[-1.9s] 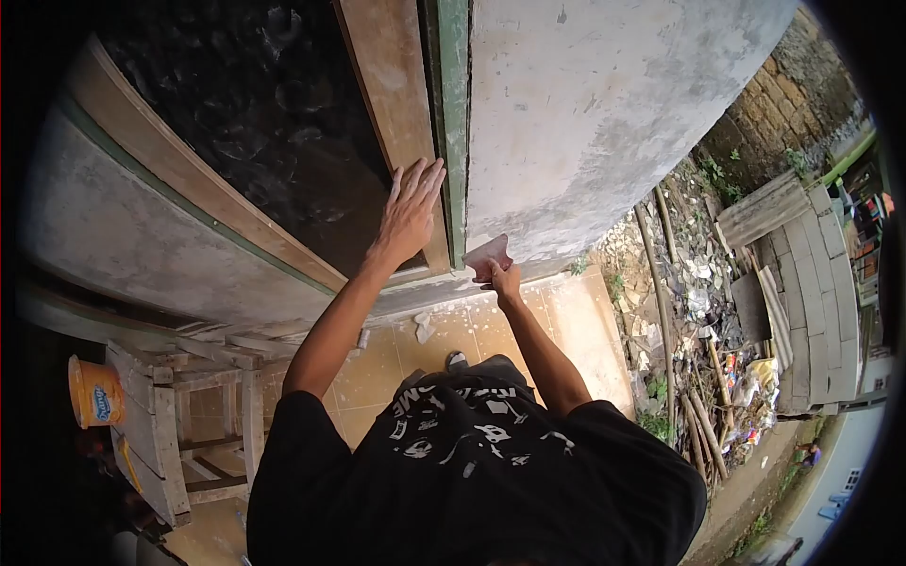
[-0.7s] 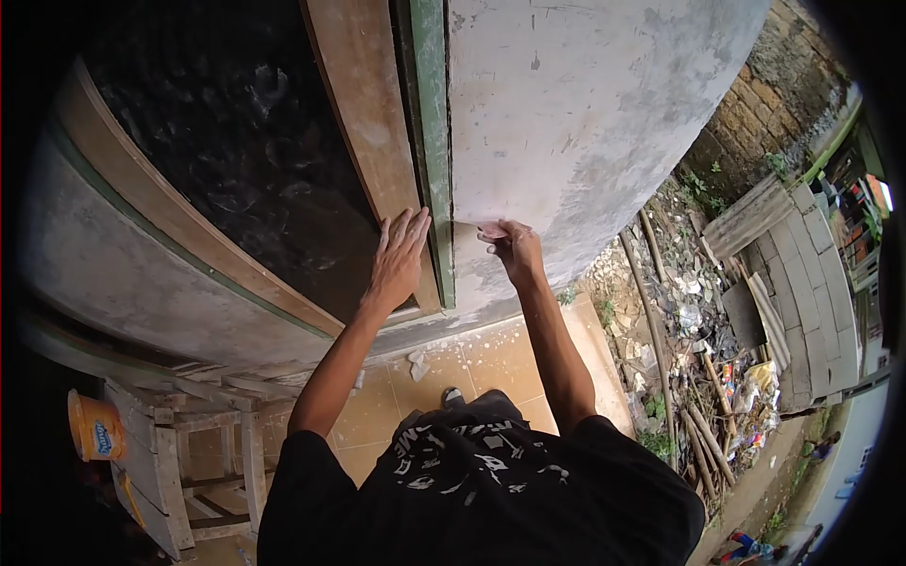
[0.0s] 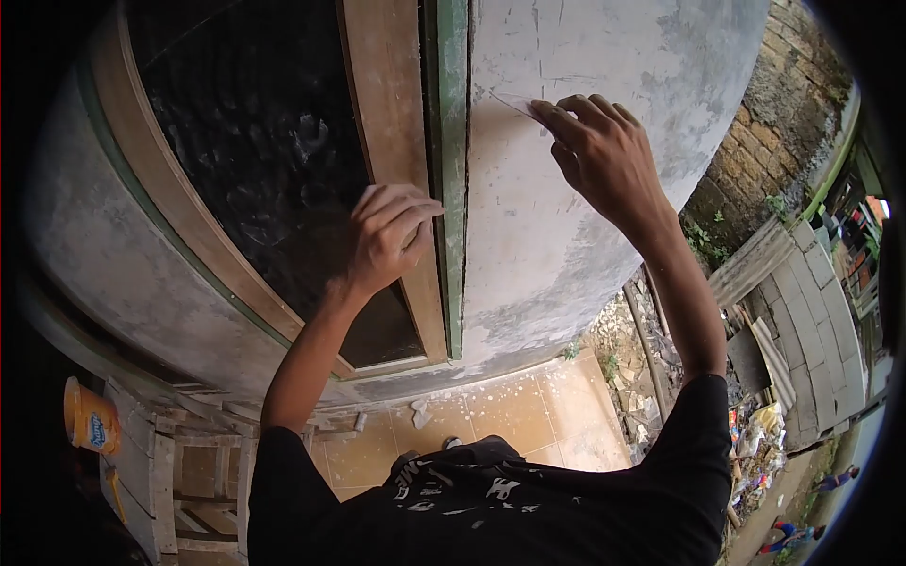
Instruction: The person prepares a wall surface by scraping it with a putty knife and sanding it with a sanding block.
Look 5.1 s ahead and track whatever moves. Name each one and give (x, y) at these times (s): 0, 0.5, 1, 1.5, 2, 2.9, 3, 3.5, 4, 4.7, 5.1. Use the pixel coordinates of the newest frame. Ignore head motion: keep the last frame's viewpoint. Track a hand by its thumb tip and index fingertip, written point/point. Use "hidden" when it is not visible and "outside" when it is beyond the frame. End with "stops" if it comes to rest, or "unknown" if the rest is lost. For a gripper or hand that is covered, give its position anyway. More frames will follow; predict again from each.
red plastic putty scraper: (521, 109) (511, 145) (511, 150) (513, 143) (511, 156) (508, 220) (511, 178) (490, 208) (505, 178) (528, 154) (514, 151)
left hand: (424, 218)/(436, 212) (428, 117)/(450, 80) (422, 117)/(452, 78) stops
right hand: (550, 128)/(538, 107) (506, 186)/(492, 144) (511, 203)/(488, 159) (512, 198)/(492, 153) (503, 213)/(492, 167) (500, 254)/(491, 219) (506, 222)/(493, 184) (497, 221)/(497, 205) (502, 218)/(487, 180) (530, 150)/(532, 106) (511, 140)/(497, 92)

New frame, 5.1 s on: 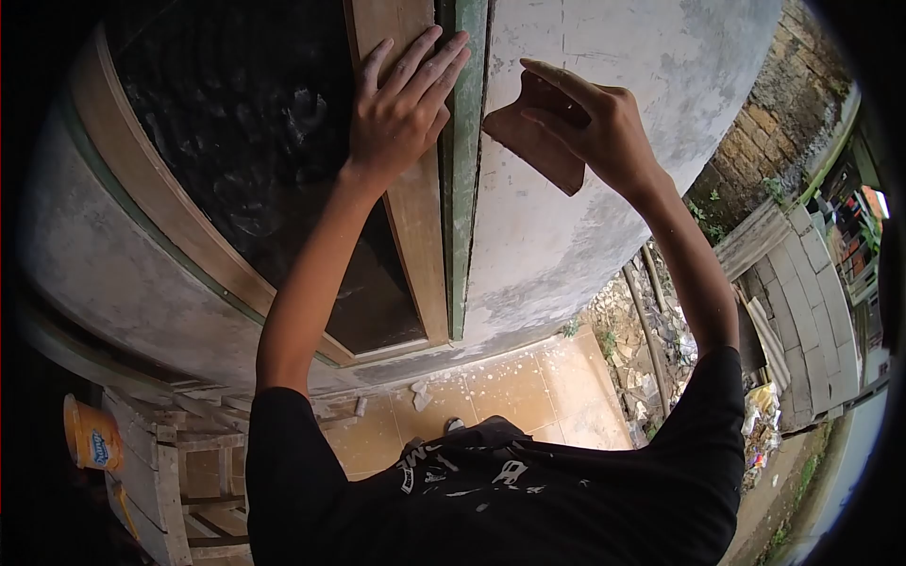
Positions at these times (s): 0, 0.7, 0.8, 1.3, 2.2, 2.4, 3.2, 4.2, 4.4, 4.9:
red plastic putty scraper: (538, 130) (531, 124) (532, 124) (531, 122) (530, 129) (530, 128) (529, 140) (532, 144) (537, 150) (535, 250)
left hand: (432, 91)/(467, 53) (432, 94)/(468, 53) (432, 94)/(468, 53) (432, 94)/(469, 54) (432, 91)/(468, 54) (433, 91)/(467, 54) (433, 91)/(465, 54) (431, 92)/(467, 53) (431, 91)/(467, 53) (475, 238)/(472, 208)
right hand: (534, 118)/(521, 65) (524, 97)/(508, 55) (523, 97)/(507, 55) (522, 96)/(506, 57) (521, 105)/(507, 64) (518, 106)/(503, 67) (516, 123)/(498, 80) (526, 122)/(524, 75) (540, 130)/(548, 84) (547, 229)/(566, 189)

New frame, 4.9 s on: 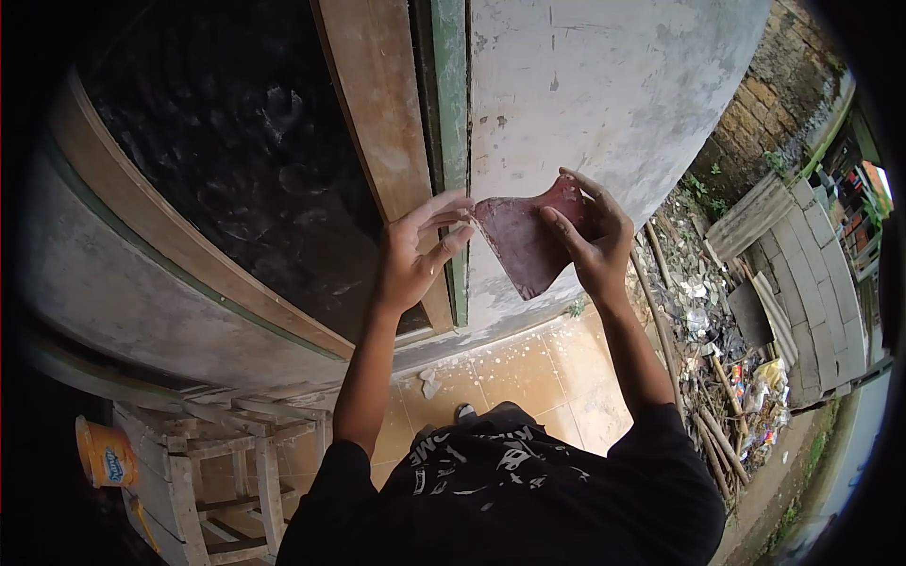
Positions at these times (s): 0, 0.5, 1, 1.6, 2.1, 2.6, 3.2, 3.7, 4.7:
red plastic putty scraper: (532, 236) (519, 299) (543, 294) (531, 282) (508, 295) (517, 284) (520, 280) (516, 281) (518, 287)
left hand: (468, 227)/(464, 196) (487, 290)/(485, 287) (513, 275)/(512, 275) (475, 249)/(494, 257) (437, 271)/(450, 266) (481, 284)/(481, 283) (483, 282)/(481, 276) (483, 275)/(477, 266) (479, 264)/(477, 262)
right hand: (544, 213)/(562, 170) (526, 294)/(544, 257) (547, 306)/(550, 300) (537, 295)/(541, 286) (514, 308)/(519, 300) (523, 298)/(529, 293) (525, 293)/(530, 289) (517, 297)/(524, 287) (519, 303)/(527, 292)

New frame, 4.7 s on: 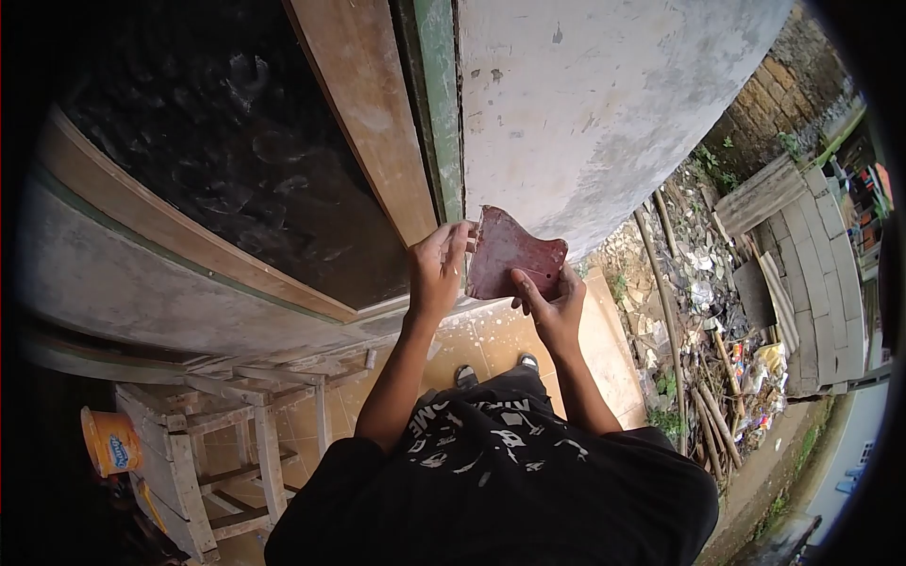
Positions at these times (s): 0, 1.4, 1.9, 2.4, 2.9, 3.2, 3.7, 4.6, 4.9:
red plastic putty scraper: (514, 256) (501, 257) (502, 265) (540, 246) (611, 46) hidden (529, 22) (521, 133) (529, 39)
left hand: (472, 231)/(471, 227) (456, 218)/(458, 218) (433, 229)/(440, 231) (454, 240)/(458, 239) (442, 165)/(434, 182) (464, 56)/(426, 80) outside outside outside
right hand: (515, 274)/(524, 262) (502, 271)/(511, 261) (505, 280)/(512, 268) (555, 252)/(556, 249) (647, 91)/(625, 36) unknown

